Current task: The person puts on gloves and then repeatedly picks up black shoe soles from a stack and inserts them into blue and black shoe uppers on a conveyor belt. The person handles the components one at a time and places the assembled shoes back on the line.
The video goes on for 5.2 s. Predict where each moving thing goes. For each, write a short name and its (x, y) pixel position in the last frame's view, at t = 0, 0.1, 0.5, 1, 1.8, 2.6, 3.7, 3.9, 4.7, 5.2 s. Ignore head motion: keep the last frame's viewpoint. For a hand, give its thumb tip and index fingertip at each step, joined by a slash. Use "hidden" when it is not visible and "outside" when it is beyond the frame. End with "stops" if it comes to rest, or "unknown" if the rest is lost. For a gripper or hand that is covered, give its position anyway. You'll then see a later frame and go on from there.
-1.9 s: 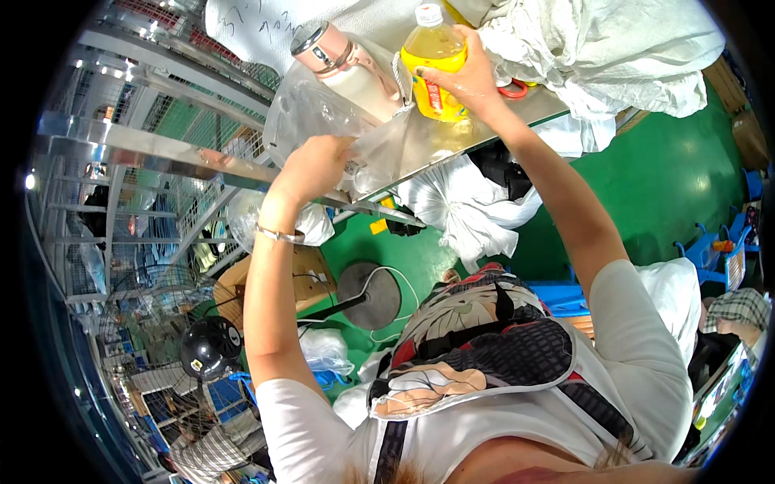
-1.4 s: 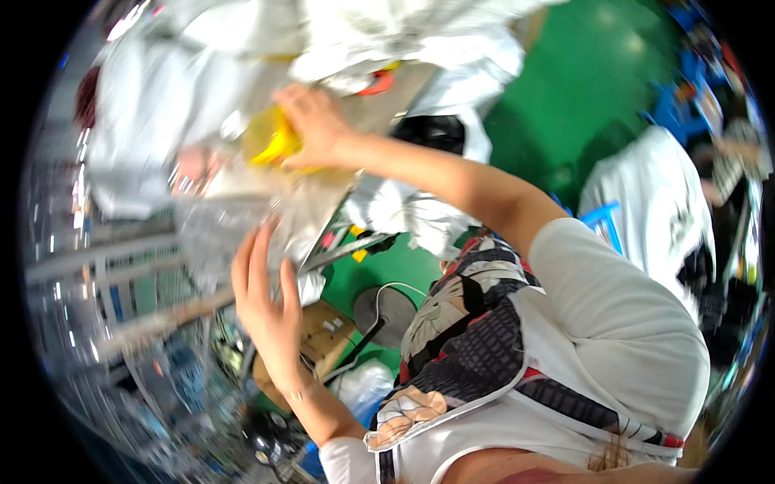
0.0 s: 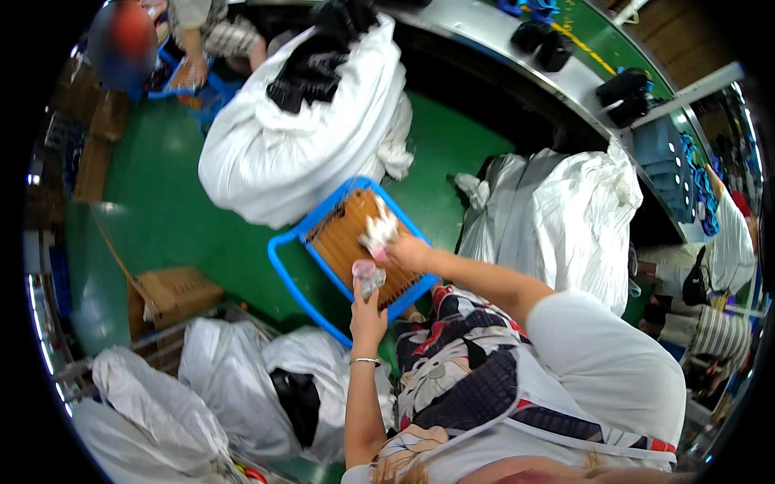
blue chair with wooden seat: (357, 248) (357, 248) (360, 251) (348, 242) hidden hidden (407, 244) (395, 259) (366, 251) (366, 259)
white glove with pale pink cuff: (380, 230) (413, 242) (533, 244) (558, 215) (552, 195) (553, 200) (435, 211) (426, 210) (411, 220) (401, 228)
white glove with bright pink trim: (368, 277) (368, 272) (360, 269) (365, 273) (393, 80) outside (530, 18) (529, 15) (522, 1) outside
blue and black shoe: hidden hidden outside outside outside outside hidden hidden (547, 10) (542, 8)
blue and black shoe: hidden hidden outside outside outside outside (549, 24) (551, 23) (562, 19) (557, 16)
blue and black shoe: hidden hidden outside outside outside outside (569, 36) (576, 37) (581, 36) (575, 33)
blue and black shoe: hidden hidden outside outside outside outside (588, 39) (593, 41) (594, 41) (588, 35)
left hand: (385, 314)/(377, 292) (386, 299)/(381, 278) (377, 286)/(363, 258) (367, 270)/(358, 265) (400, 65)/(396, 70) outside (552, 36)/(548, 33) (559, 54)/(556, 50) (556, 16)/(550, 13) outside
right hand: (389, 263)/(390, 255) (417, 262)/(413, 254) (538, 248)/(536, 246) (565, 224)/(561, 222) (562, 200)/(565, 193) (560, 203)/(557, 203) (437, 213)/(435, 221) (426, 214)/(422, 219) (410, 229)/(404, 237) (397, 229)/(399, 236)

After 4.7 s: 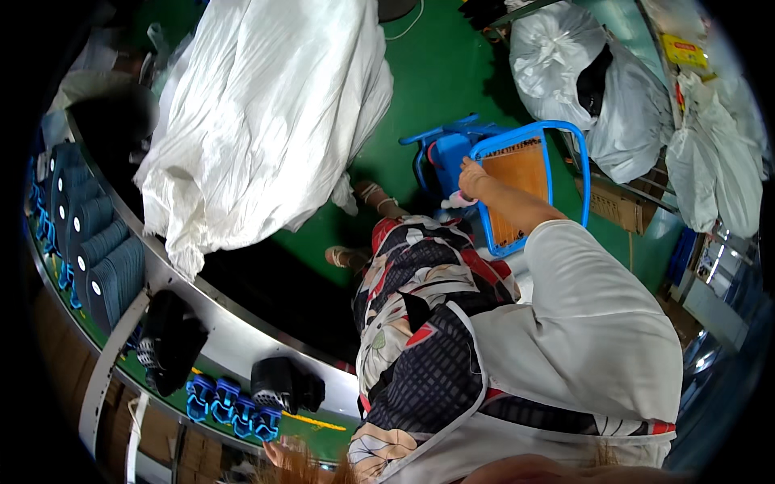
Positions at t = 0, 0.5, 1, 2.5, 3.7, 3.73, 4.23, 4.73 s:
blue chair with wooden seat: (515, 191) (518, 186) (472, 189) (373, 196) hidden hidden hidden hidden
white glove with pale pink cuff: (458, 200) (465, 194) (417, 213) (312, 220) (284, 271) (281, 274) (226, 338) (207, 377)
white glove with bright pink trim: (292, 431) (306, 440) (290, 442) (329, 432) hidden hidden hidden (401, 363)
blue and black shoe: (200, 397) (201, 398) (201, 397) (216, 398) stops
left hand: (264, 423)/(263, 422) (284, 438)/(279, 434) (273, 441)/(268, 436) (317, 435)/(313, 429) (273, 326)/(245, 316) (263, 322)/(238, 316) (255, 325)/(248, 311) (376, 355)/(376, 346)
right hand: (466, 193)/(468, 185) (476, 197)/(468, 186) (433, 217)/(436, 202) (323, 203)/(330, 194) (302, 240)/(305, 233) (302, 237)/(304, 229) (219, 263)/(218, 262) (182, 314)/(186, 308)

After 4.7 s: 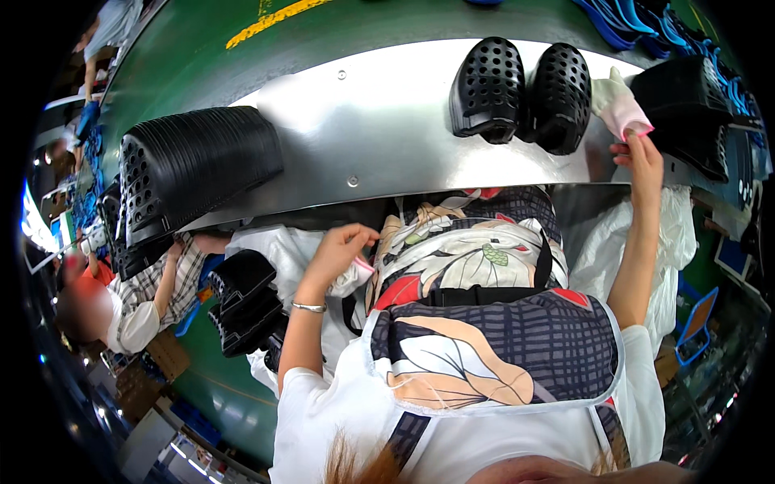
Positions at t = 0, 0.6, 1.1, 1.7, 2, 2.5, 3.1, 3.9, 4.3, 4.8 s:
white glove with pale pink cuff: (619, 106) (615, 119) (615, 119) (615, 119) (615, 119) (615, 133) (556, 13) outside outside outside
white glove with bright pink trim: (352, 276) hidden hidden hidden hidden (433, 162) (443, 170) stops
left hand: (368, 234)/(375, 236) (379, 290)/(377, 288) (361, 289)/(361, 289) (350, 273)/(352, 271) (361, 274)/(364, 269) (424, 148)/(423, 129) outside outside outside outside
right hand: (631, 135)/(621, 132) (566, 248)/(566, 248) (539, 316)/(538, 314) (549, 282)/(550, 279) (562, 244)/(564, 241) (622, 153)/(623, 144) outside outside outside unknown

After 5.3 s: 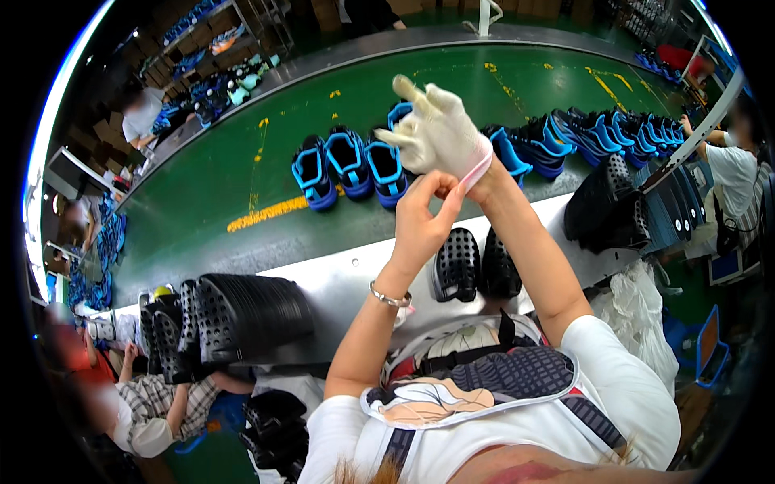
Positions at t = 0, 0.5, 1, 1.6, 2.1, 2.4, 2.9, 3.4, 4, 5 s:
white glove with pale pink cuff: (438, 133) (440, 146) (446, 150) (457, 147) hidden hidden hidden hidden hidden hidden
white glove with bright pink trim: (403, 313) (403, 313) (403, 313) (403, 313) (403, 313) (403, 313) (392, 297) (406, 240) (403, 220) (420, 207)
left hand: (460, 191)/(455, 196) (457, 203)/(451, 195) (464, 201)/(459, 182) (464, 190)/(460, 188) (476, 174)/(466, 180) (461, 198)/(458, 196) (391, 305)/(391, 283) (404, 251)/(400, 226) (417, 237)/(398, 216) (367, 208)/(366, 207)
right hand: (428, 92)/(397, 91) (408, 122)/(389, 117) (447, 109)/(429, 110) (453, 108)/(440, 105) (409, 87)/(403, 97) (410, 87)/(396, 96) (403, 242)/(398, 234) (415, 221)/(422, 224) (411, 214)/(424, 201) (440, 185)/(441, 180)

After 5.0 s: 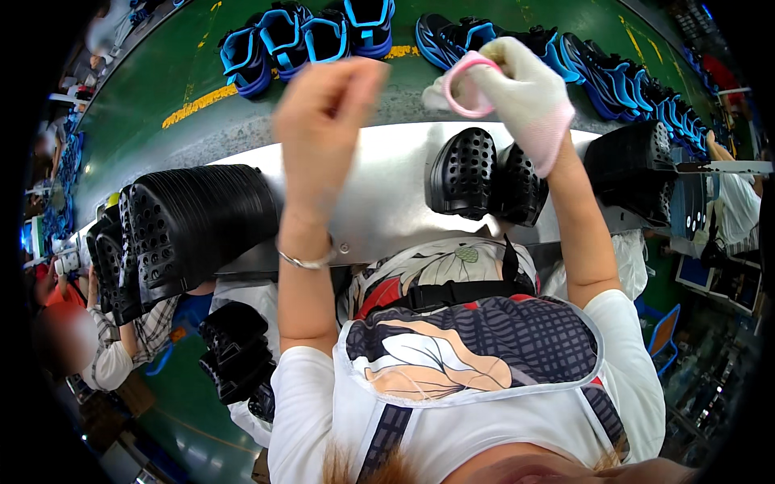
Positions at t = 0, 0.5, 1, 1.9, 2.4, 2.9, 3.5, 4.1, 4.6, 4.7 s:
white glove with bright pink trim: (460, 87) (403, 54) (408, 29) (444, 61) (432, 49) (399, 51) (403, 28) (478, 74) (414, 56) (419, 58)
left hand: (368, 75)/(366, 74) (366, 71)/(381, 52) (369, 68)/(374, 30) (450, 94)/(444, 39) (407, 80)/(414, 45) (417, 46)/(403, 27) (354, 5)/outside (435, 73)/(460, 57) (415, 93)/(444, 38) (415, 93)/(440, 36)
right hand: (479, 67)/(478, 62) (410, 132)/(411, 125) (405, 134)/(404, 126) (424, 124)/(425, 125) (405, 113)/(409, 105) (401, 130)/(413, 137) (397, 125)/(408, 133) (497, 30)/(485, 26) (423, 98)/(429, 99) (423, 93)/(424, 94)

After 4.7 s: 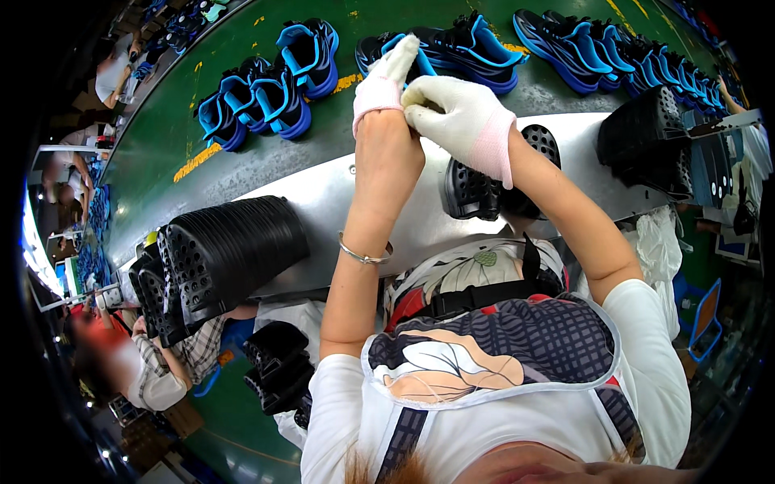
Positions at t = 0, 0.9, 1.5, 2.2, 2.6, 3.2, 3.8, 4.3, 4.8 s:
white glove with bright pink trim: (384, 85) (395, 83) (312, 97) (324, 35) (298, 40) (290, 32) hidden hidden hidden
blue and black shoe: (220, 121) (220, 121) (220, 121) (220, 121) (220, 121) (220, 121) (199, 136) (202, 124) (226, 111)
blue and black shoe: (247, 98) (247, 98) (247, 98) (247, 98) (247, 98) (247, 98) (208, 103) (224, 90) (249, 72)
blue and black shoe: (281, 103) (281, 103) (281, 103) (281, 103) (281, 103) (281, 103) (281, 103) (199, 113) (269, 81)
blue and black shoe: (309, 56) (309, 56) (309, 56) (309, 56) (309, 56) (309, 56) (309, 56) (309, 56) (283, 40)
blue and black shoe: (414, 63) (414, 63) (414, 63) (414, 63) (414, 63) (414, 63) (414, 63) (329, 79) (387, 43)
blue and black shoe: (475, 56) (475, 56) (475, 56) (475, 56) (475, 56) (475, 56) (475, 56) (362, 36) (429, 20)
left hand: (407, 110)/(414, 53) (415, 47)/(450, 71) (245, 82)/(305, 86) outside outside outside (210, 107)/(200, 111) (228, 98)/(218, 119) (284, 87)/(267, 97)
right hand: (410, 111)/(414, 110) (375, 146)/(390, 141) (348, 131)/(367, 128) (322, 98)/(352, 104) (337, 111)/(354, 103) (351, 115)/(356, 110) (425, 115)/(407, 92) (400, 115)/(394, 95) (429, 81)/(440, 66)

